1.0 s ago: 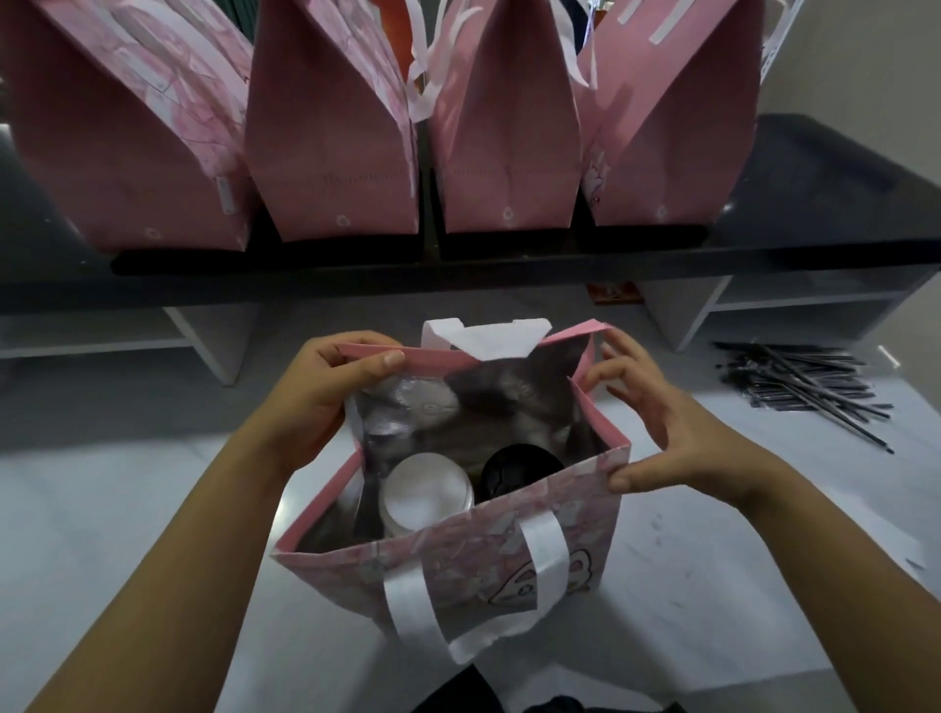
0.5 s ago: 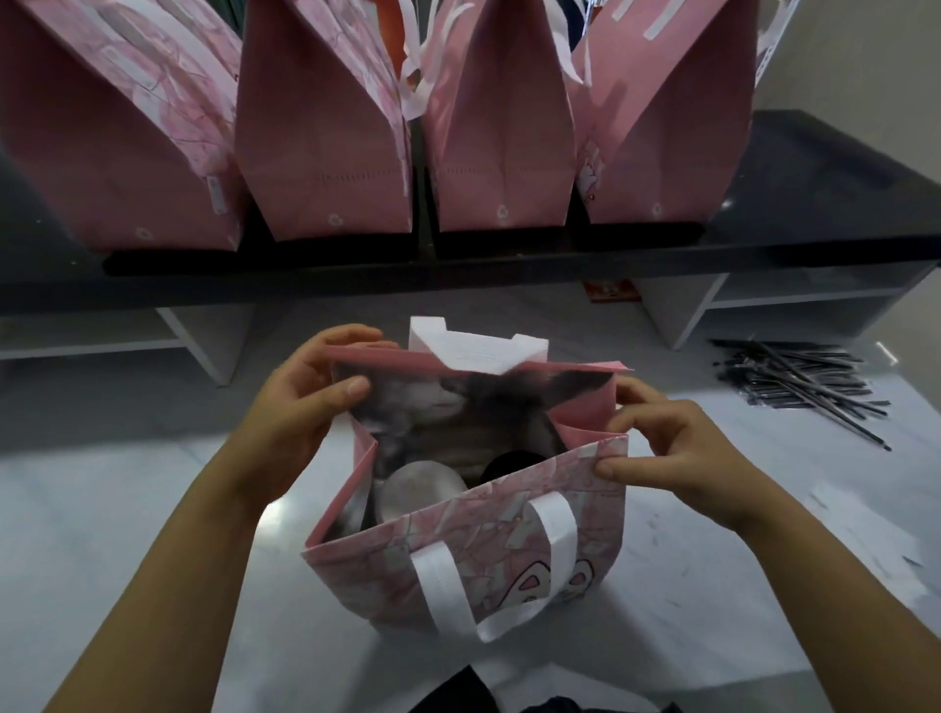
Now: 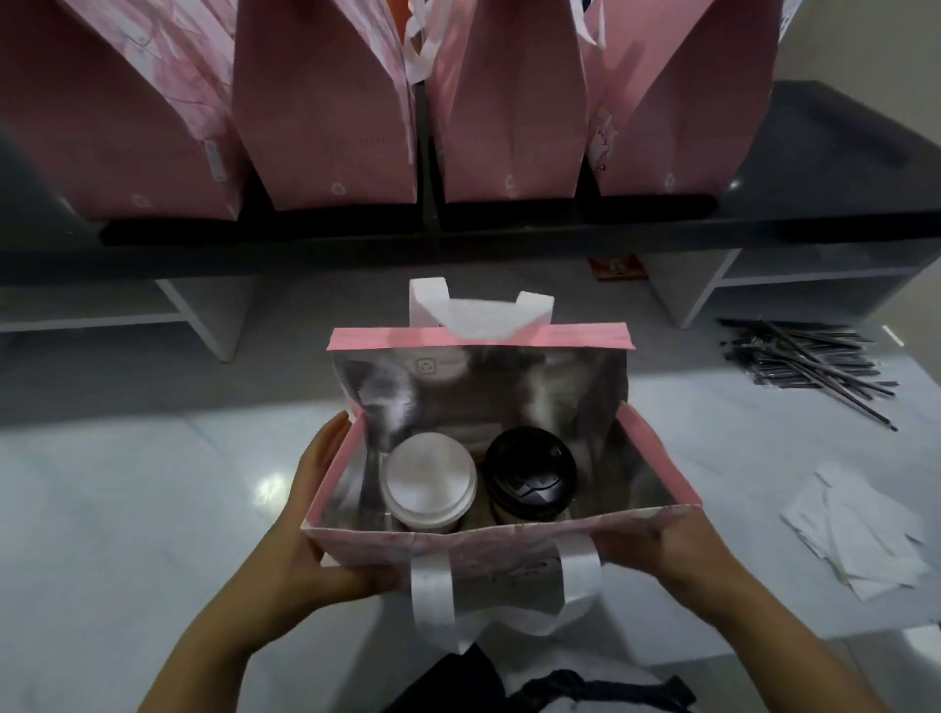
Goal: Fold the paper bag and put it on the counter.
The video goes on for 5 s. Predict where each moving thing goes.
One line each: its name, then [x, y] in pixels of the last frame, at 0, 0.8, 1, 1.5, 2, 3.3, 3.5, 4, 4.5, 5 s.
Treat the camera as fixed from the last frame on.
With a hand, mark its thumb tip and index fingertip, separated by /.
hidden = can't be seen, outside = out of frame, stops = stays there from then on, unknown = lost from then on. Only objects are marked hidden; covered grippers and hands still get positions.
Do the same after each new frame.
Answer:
pink patterned bag with white handles: [490, 463] [489, 489] [489, 499] [499, 506] [506, 519] [488, 509] [483, 496] [498, 489] [496, 494] [558, 482]
left hand: [414, 589]/[365, 419] [376, 465]/[387, 432] [371, 435]/[375, 406] [383, 431]/[354, 346] [380, 461]/[402, 433] [497, 418]/[512, 420] [466, 427]/[472, 420] [385, 423]/[391, 396] [368, 428]/[386, 423] [464, 435]/[479, 415]
right hand: [573, 560]/[581, 462] [600, 456]/[583, 434] [607, 429]/[588, 402] [617, 399]/[626, 359] [632, 435]/[606, 427] [542, 437]/[507, 427] [554, 415]/[550, 422] [596, 426]/[580, 414] [636, 418]/[614, 411] [677, 400]/[656, 389]

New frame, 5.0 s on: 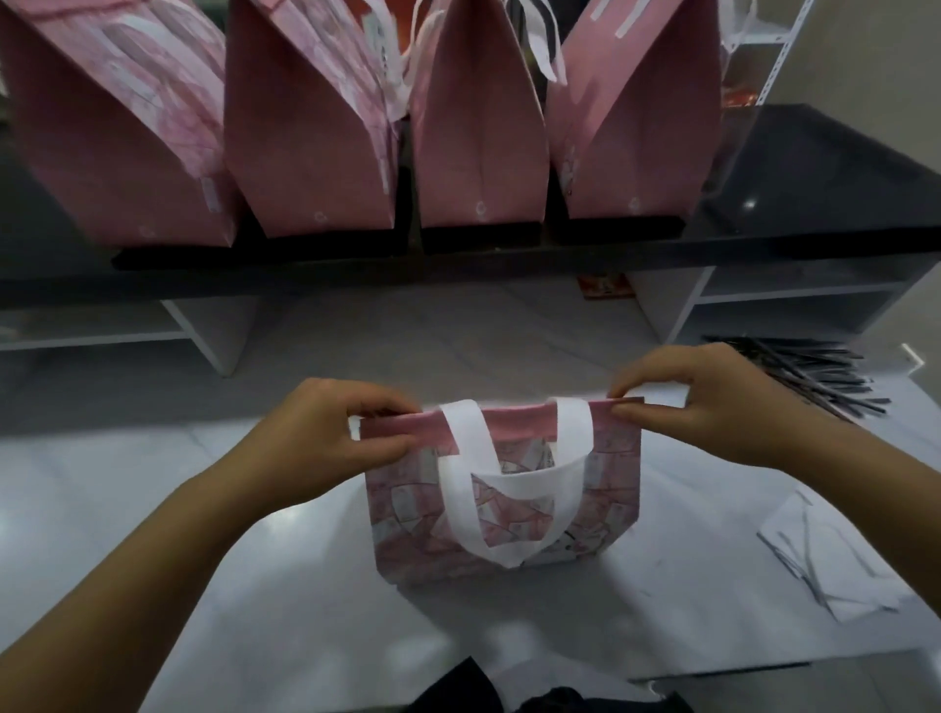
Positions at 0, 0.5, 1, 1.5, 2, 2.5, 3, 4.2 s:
pink patterned bag with white handles: [503, 487] [523, 496] [630, 482] [574, 486] [687, 441] outside outside [822, 96]
left hand: [417, 441]/[428, 422] [516, 415]/[524, 410] [505, 402]/[448, 326] [526, 530]/[523, 510] [644, 466]/[617, 434] outside/[914, 236] outside [810, 104]/[752, 71]
right hand: [616, 409]/[605, 400] [562, 418]/[555, 421] [691, 422]/[676, 452] [636, 433]/[587, 433] [759, 409]/[687, 404] outside outside [877, 101]/[873, 75]

